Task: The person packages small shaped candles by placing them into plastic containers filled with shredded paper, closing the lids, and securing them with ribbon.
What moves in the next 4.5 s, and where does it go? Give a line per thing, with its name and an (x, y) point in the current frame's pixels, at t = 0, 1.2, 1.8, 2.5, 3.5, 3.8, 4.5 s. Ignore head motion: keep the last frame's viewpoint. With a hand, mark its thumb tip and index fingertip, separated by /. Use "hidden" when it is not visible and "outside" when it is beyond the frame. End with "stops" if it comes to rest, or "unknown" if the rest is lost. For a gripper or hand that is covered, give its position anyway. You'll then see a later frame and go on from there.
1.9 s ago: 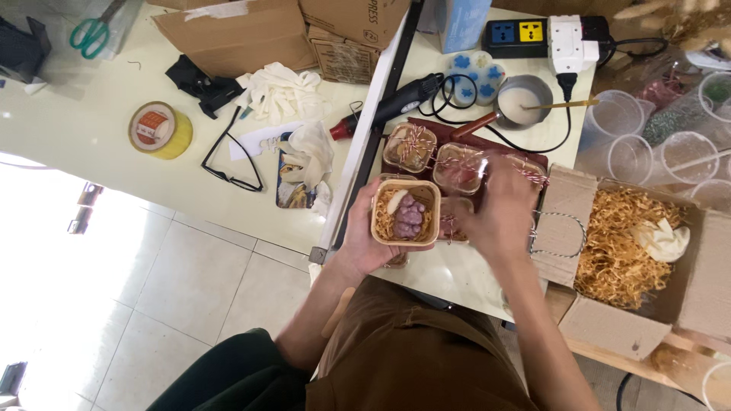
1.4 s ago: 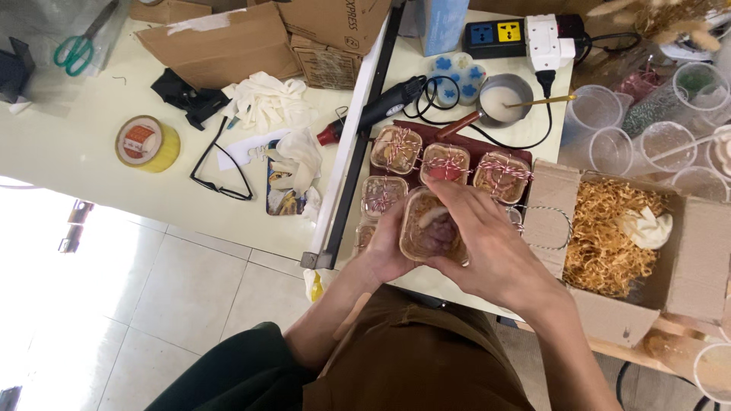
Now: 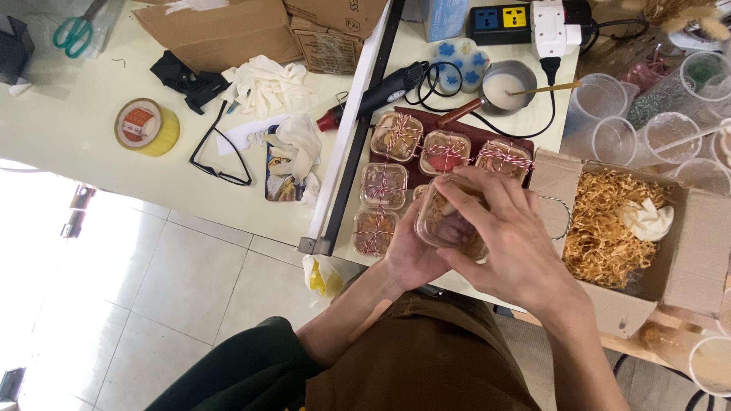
square kraft container with purple candle and shredded paper: (452, 217) (432, 220) (426, 213) (424, 206) (430, 193) (434, 189) (431, 185)
clear square plastic lid: (452, 213) (433, 219) (426, 212) (424, 204) (430, 192) (434, 188) (431, 184)
left hand: (421, 192)/(470, 196) (400, 196)/(447, 188) (397, 189)/(445, 182) (396, 179)/(446, 171) (407, 173)/(452, 161) (413, 166)/(464, 158) (409, 162)/(467, 159)
right hand: (443, 258)/(440, 183) (439, 270)/(473, 161) (442, 267)/(458, 166) (446, 260)/(467, 161) (462, 237)/(459, 193) (459, 229)/(460, 199) (453, 216)/(464, 187)

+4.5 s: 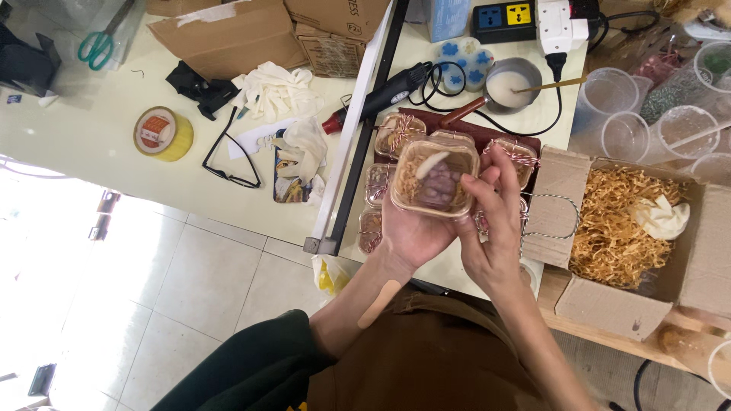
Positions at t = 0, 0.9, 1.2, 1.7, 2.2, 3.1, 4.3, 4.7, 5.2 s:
square kraft container with purple candle and shredded paper: (435, 179) (432, 200) (477, 174) (449, 203) (455, 199) (455, 199) (455, 199) (455, 199) (462, 188)
clear square plastic lid: (435, 178) (432, 199) (477, 172) (449, 202) (455, 198) (455, 198) (455, 198) (455, 198) (462, 187)
green and white striped twine: (548, 217) (548, 217) (548, 217) (548, 217) (530, 221) (690, 167) (506, 192) (487, 197) (487, 184)
left hand: (408, 156)/(465, 150) (396, 175)/(443, 163) (378, 156)/(433, 157) (366, 177)/(389, 170) (440, 183)/(454, 178) (600, 173)/(600, 151) (398, 179)/(397, 184) (435, 194)/(431, 165) (472, 228)/(457, 153)
right hand: (453, 209)/(462, 178) (425, 235)/(451, 158) (457, 219)/(483, 142) (456, 223)/(475, 176) (535, 208)/(534, 200) (628, 134)/(624, 131) (560, 198)/(551, 193) (516, 203)/(511, 189) (505, 190)/(504, 179)

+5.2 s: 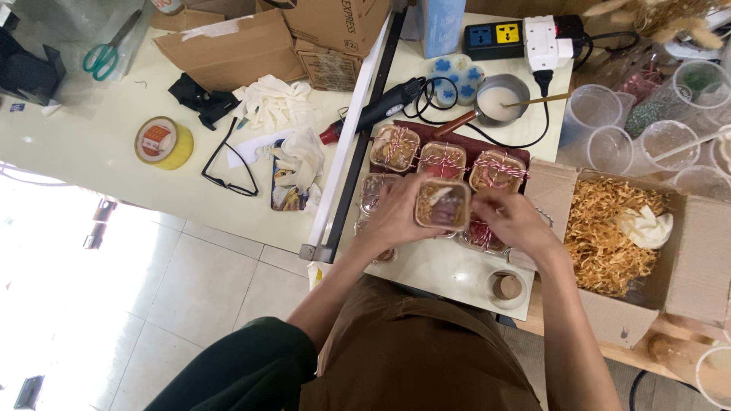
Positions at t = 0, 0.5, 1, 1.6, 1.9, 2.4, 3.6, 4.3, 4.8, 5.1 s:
square kraft container with purple candle and shredded paper: (442, 205) (539, 98) (537, 97) (525, 102) (494, 99) (499, 95) (459, 123) (462, 140) (449, 133) (453, 136)
clear square plastic lid: (442, 204) (539, 95) (537, 95) (525, 100) (494, 97) (499, 93) (459, 121) (462, 137) (449, 131) (453, 134)
green and white striped twine: (448, 199) (542, 85) (534, 79) (522, 85) (498, 84) (501, 81) (460, 117) (459, 142) (439, 136) (446, 137)
left hand: (446, 242)/(433, 171) (512, 156)/(489, 59) (455, 111)/(463, 114) (485, 189)/(452, 61) (489, 155)/(466, 55) (496, 155)/(473, 41) (444, 153)/(466, 137) (416, 148)/(469, 155) (401, 143)/(450, 124) (409, 149)/(461, 136)
right hand: (476, 207)/(476, 197) (574, 85)/(546, 76) (578, 79)/(547, 77) (562, 86)/(535, 81) (565, 68)/(528, 100) (579, 71)/(516, 89) (495, 142)/(485, 121) (487, 177)/(480, 169) (471, 194)/(477, 185) (445, 201)/(444, 201)

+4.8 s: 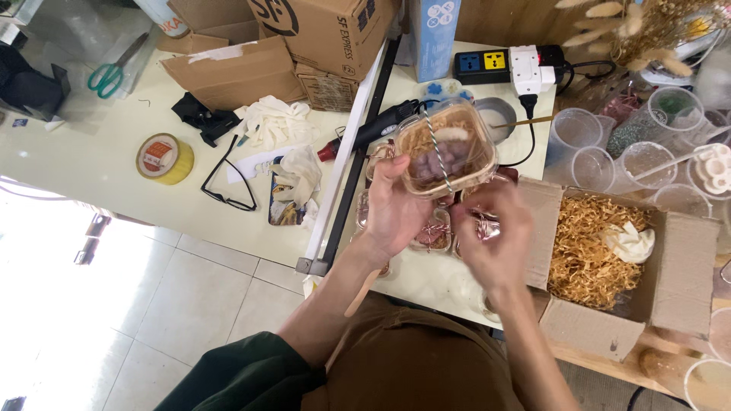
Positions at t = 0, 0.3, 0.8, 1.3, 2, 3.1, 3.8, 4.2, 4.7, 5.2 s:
square kraft container with purple candle and shredded paper: (445, 150) (451, 153) (461, 188) (463, 190) (435, 215) stops
clear square plastic lid: (445, 147) (451, 151) (461, 187) (463, 189) (435, 213) stops
green and white striped twine: (437, 151) (443, 153) (459, 187) (459, 187) (439, 215) (434, 212) (434, 209) (437, 206) (445, 210) (436, 219)
left hand: (401, 156)/(447, 141) (408, 161)/(457, 153) (433, 189)/(458, 187) (433, 180)/(434, 169) (356, 193)/(351, 192) (392, 177)/(391, 186) (448, 199)/(453, 193) (442, 189)/(446, 183) (440, 212)/(450, 212) (392, 229)/(394, 226)
right hand: (464, 208)/(470, 200) (440, 215)/(438, 215) (540, 179)/(515, 194) (490, 198)/(491, 203) (462, 210)/(468, 216) (513, 194)/(522, 182) (476, 188)/(452, 157) (457, 205)/(452, 179) (451, 190)/(445, 195) (494, 206)/(496, 207)

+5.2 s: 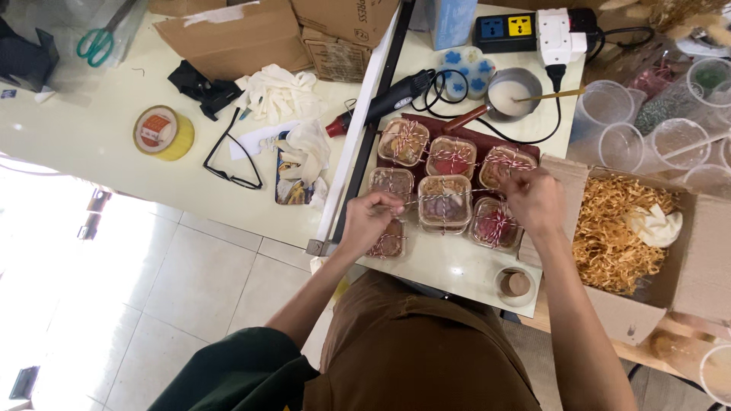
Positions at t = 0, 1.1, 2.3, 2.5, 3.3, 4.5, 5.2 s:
green and white striped twine: (444, 196) (447, 203) (449, 205) (452, 209) stops
left hand: (398, 209)/(400, 206) (425, 215)/(429, 211) (450, 201)/(458, 194) (448, 201)/(458, 191) (452, 217)/(460, 209) (451, 210)/(446, 209) (442, 206)/(446, 206)
right hand: (506, 181)/(508, 182) (456, 198)/(473, 194) (470, 203)/(472, 202) (467, 207)/(464, 201) (456, 209)/(458, 187) (460, 213)/(459, 206) (464, 195)/(459, 204)

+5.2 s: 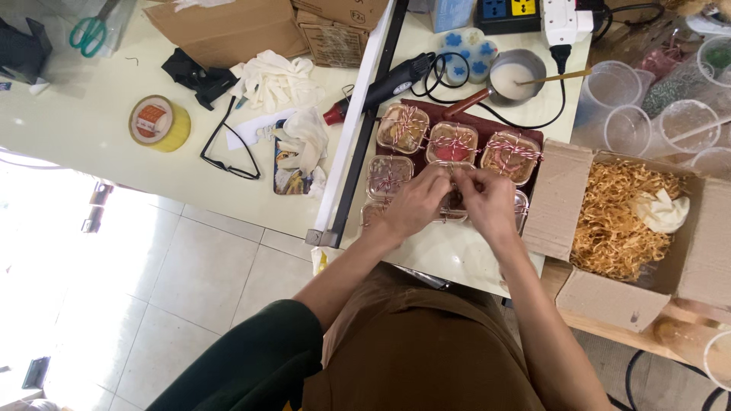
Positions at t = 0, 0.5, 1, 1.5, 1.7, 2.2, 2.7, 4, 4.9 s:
square kraft container with purple candle and shredded paper: (450, 192) (450, 192) (450, 192) (437, 185) (434, 189) (438, 251) (436, 241) stops
clear square plastic lid: (450, 191) (450, 191) (450, 191) (437, 184) (434, 188) (438, 250) (436, 239) stops
green and white striped twine: (451, 185) (449, 187) (449, 186) (437, 182) (434, 188) (437, 250) (436, 240) stops
left hand: (439, 186)/(443, 186) (433, 196)/(425, 195) (446, 197)/(443, 186) (412, 183)/(415, 152) (400, 195)/(412, 169) (403, 281)/(410, 259) (389, 263)/(379, 239) (579, 325)/(584, 321) outside
right hand: (461, 174)/(457, 182) (472, 168)/(480, 170) (454, 203)/(460, 196) (461, 201)/(476, 191) (456, 209)/(466, 191) (462, 242)/(473, 227) (453, 260)/(470, 239) (716, 410)/outside outside

